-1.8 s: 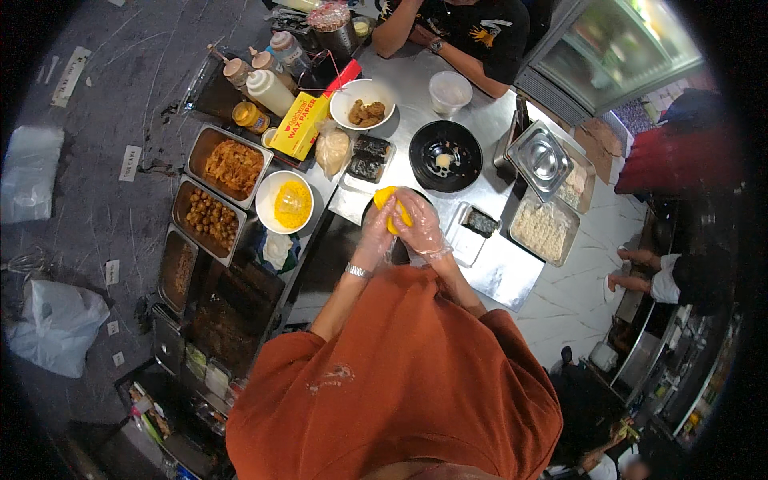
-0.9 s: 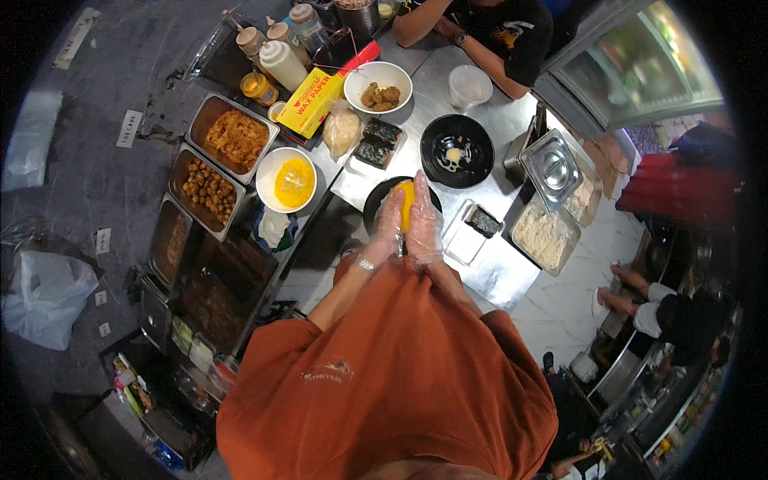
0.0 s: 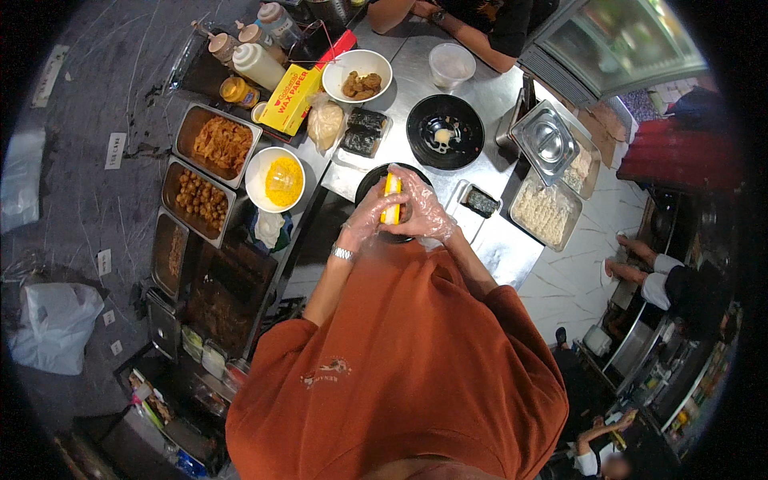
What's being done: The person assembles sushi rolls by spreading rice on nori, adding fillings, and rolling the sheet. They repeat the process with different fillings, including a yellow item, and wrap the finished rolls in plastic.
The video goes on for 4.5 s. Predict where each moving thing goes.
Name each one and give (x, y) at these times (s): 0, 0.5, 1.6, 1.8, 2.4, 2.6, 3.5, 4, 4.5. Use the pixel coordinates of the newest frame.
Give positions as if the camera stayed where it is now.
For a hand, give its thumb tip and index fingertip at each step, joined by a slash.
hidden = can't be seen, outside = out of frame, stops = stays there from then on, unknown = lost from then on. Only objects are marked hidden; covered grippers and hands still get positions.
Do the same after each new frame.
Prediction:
yellow rice mold: (391, 199) (391, 199) (389, 199) (390, 197) (389, 185) (389, 182) (399, 190) (396, 197) (392, 197)
left hand: (406, 196)/(408, 182) (403, 204)/(404, 181) (394, 211)/(397, 203) (389, 183)/(401, 187) (376, 187)/(391, 181) (378, 186)/(397, 182) (380, 174)/(402, 172) (397, 195)/(407, 186) (377, 181)/(398, 180)
right hand: (385, 229)/(391, 171) (384, 223)/(391, 170) (386, 227)/(387, 176) (385, 225)/(388, 173) (378, 188)/(391, 160) (383, 187)/(393, 160) (418, 178)/(401, 163) (394, 229)/(400, 161) (385, 229)/(394, 159)

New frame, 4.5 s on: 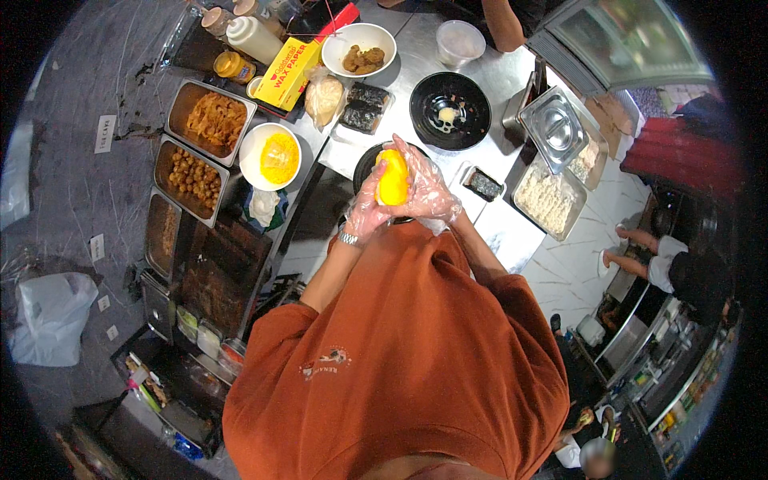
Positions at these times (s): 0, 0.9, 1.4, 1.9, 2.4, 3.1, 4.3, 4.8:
yellow rice mold: (392, 176) (392, 168) (393, 155) (392, 153) (396, 159) (378, 177) (380, 183) (389, 175)
left hand: (377, 159)/(399, 159) (421, 173)/(396, 147) (426, 166)/(402, 138) (418, 164)/(392, 139) (417, 165)/(389, 137) (399, 177)/(386, 155) (393, 175)/(394, 165) (408, 181)/(395, 165)
right hand: (384, 210)/(395, 137) (437, 160)/(399, 147) (440, 151)/(402, 135) (436, 149)/(400, 137) (442, 145)/(407, 132) (382, 171)/(378, 148) (402, 165)/(402, 157) (429, 155)/(404, 155)

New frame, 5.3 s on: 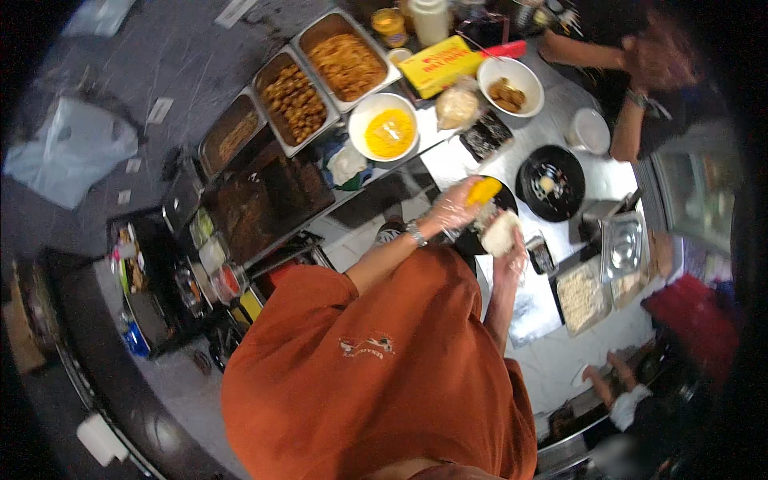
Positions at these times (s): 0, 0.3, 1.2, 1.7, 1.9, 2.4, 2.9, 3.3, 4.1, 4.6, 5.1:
white rice block: (500, 233) (496, 234) (299, 196) (296, 197) (297, 194) (304, 191) (295, 197) (292, 198) (296, 195) (292, 197) (287, 199)
left hand: (479, 205)/(480, 181) (467, 220)/(462, 185) (299, 204)/(299, 189) (298, 215)/(285, 190) (297, 211)/(286, 188) (309, 201)/(301, 186) (295, 210)/(285, 191) (295, 213)/(284, 189) (300, 206)/(288, 190) (262, 236)/(259, 233) (261, 265)/(257, 261)
right hand: (517, 227)/(508, 212) (513, 227)/(501, 209) (310, 194)/(311, 182) (319, 195)/(305, 179) (317, 192)/(308, 176) (315, 197)/(316, 184) (319, 201)/(312, 186) (313, 203)/(299, 180) (317, 198)/(306, 181) (209, 259)/(204, 256) (212, 283)/(212, 280)

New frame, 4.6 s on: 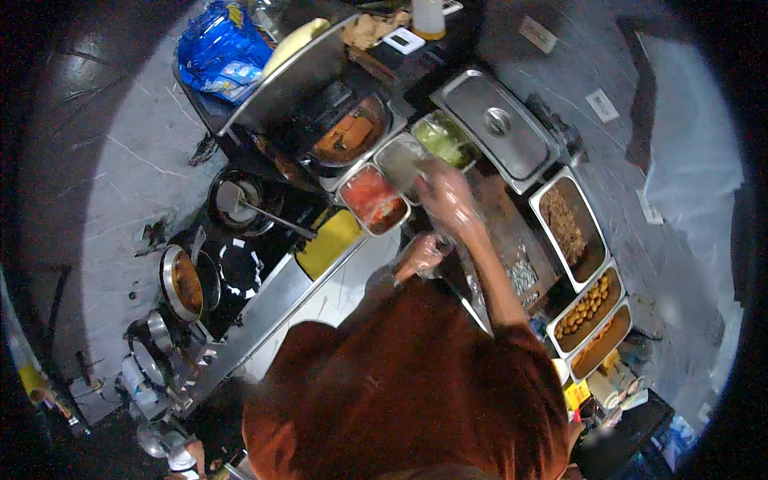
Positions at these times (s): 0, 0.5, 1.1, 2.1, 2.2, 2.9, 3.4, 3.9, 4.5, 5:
left hand: (453, 252)/(452, 238) (412, 248)/(411, 231) (481, 286)/(486, 277) (485, 275)/(489, 266) (483, 274)/(489, 264) (463, 288)/(465, 267) (469, 278)/(467, 258) (461, 283)/(469, 281) (476, 283)/(477, 282) (479, 297)/(494, 288)
right hand: (422, 183)/(422, 167) (349, 136)/(352, 134) (484, 301)/(489, 297) (488, 304)/(508, 289) (490, 304)/(510, 289) (482, 318)/(484, 312) (482, 308)/(485, 301) (475, 312)/(479, 305) (476, 311)/(492, 307) (481, 310)/(491, 301)

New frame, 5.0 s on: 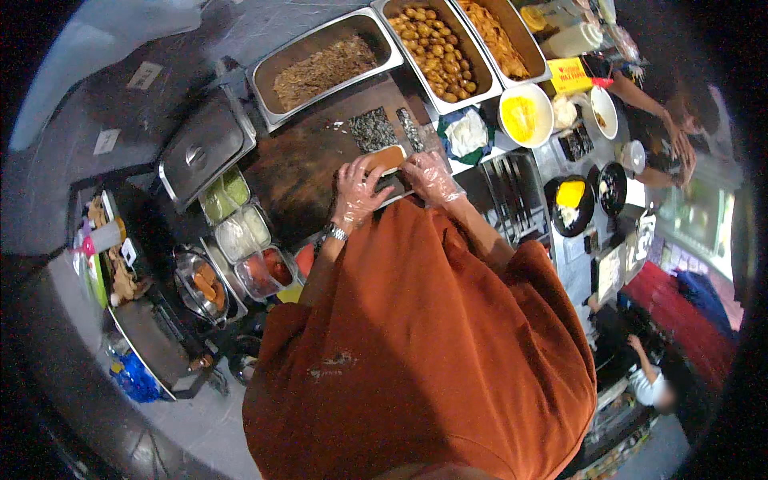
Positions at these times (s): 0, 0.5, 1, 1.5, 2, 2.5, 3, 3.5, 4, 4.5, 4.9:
slice of luncheon meat: (384, 158) (385, 156) (385, 159) (384, 157) (381, 164) (385, 151) (387, 143) hidden hidden hidden hidden
left hand: (388, 185)/(379, 168) (389, 177)/(380, 163) (387, 178)/(380, 164) (390, 174)/(381, 159) (390, 177)/(381, 159) (385, 174)/(379, 153) (379, 169)/(381, 144) (365, 159)/(360, 140) (369, 158)/(356, 134) (379, 157)/(369, 129) (373, 154)/(367, 118)
right hand: (412, 179)/(401, 167) (404, 168)/(404, 162) (410, 175)/(403, 166) (406, 173)/(401, 156) (398, 174)/(384, 144) (391, 165)/(387, 142) (401, 141)/(401, 133) (379, 155)/(368, 140) (379, 150)/(372, 137) (381, 139)/(380, 130) (374, 133)/(377, 126)

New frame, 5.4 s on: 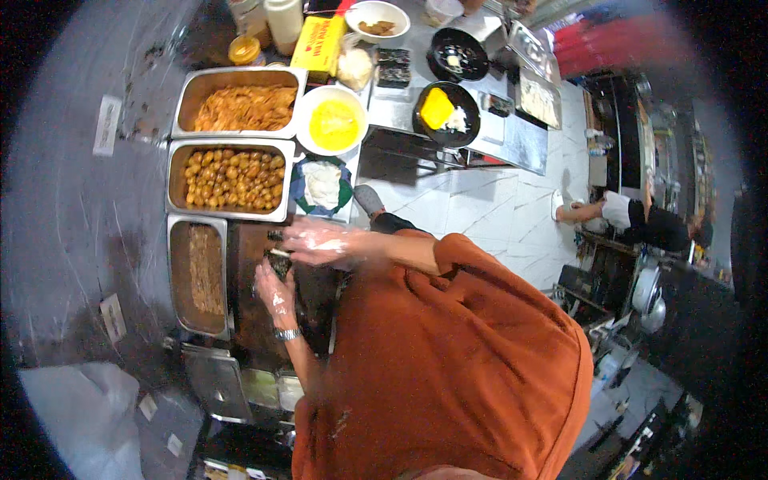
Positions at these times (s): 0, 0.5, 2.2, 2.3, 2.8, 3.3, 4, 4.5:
wide nori sheet: (278, 264) (294, 279) (305, 278) (305, 278) (305, 278) (300, 284) (305, 276) (306, 271)
left hand: (289, 273)/(267, 259) (308, 284)/(284, 270) (339, 315)/(336, 315) (315, 340)/(313, 340) (284, 321)/(272, 325) (295, 282)/(274, 285) (328, 265)/(294, 267) (327, 259)/(298, 266)
right hand: (296, 258)/(288, 246) (411, 148)/(408, 143) (318, 242)/(313, 237) (309, 255)/(304, 250) (334, 228)/(330, 223) (449, 120)/(450, 121) (425, 133)/(422, 132) (310, 251)/(310, 246)

